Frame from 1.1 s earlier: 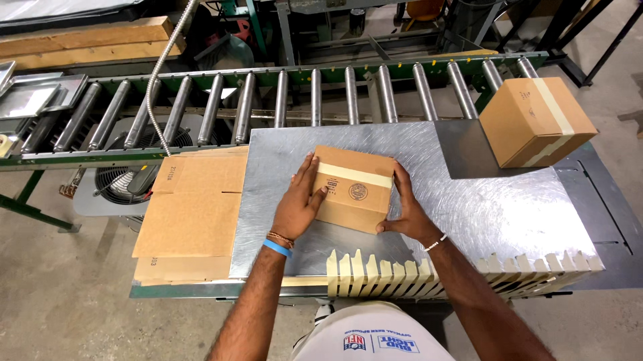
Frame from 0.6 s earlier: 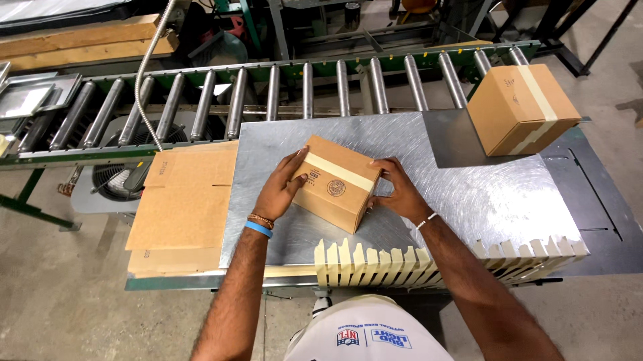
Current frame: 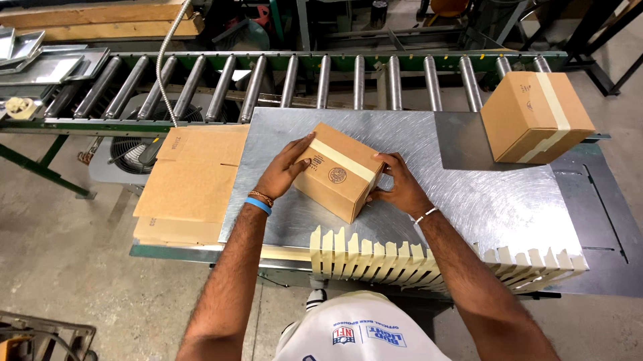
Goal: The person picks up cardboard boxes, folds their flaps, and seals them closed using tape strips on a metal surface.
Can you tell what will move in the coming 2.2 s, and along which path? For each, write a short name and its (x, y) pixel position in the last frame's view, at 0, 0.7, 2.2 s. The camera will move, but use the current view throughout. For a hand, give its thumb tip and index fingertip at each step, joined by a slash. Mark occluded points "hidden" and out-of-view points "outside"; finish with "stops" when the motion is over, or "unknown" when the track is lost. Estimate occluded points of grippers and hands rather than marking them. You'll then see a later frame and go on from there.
small taped cardboard box: (338, 171) (339, 171) (464, 122)
left hand: (309, 160)/(314, 134) (310, 160)/(316, 132) (305, 181)/(307, 172)
right hand: (367, 197)/(375, 155) (365, 198)/(377, 156) (444, 156)/(468, 121)

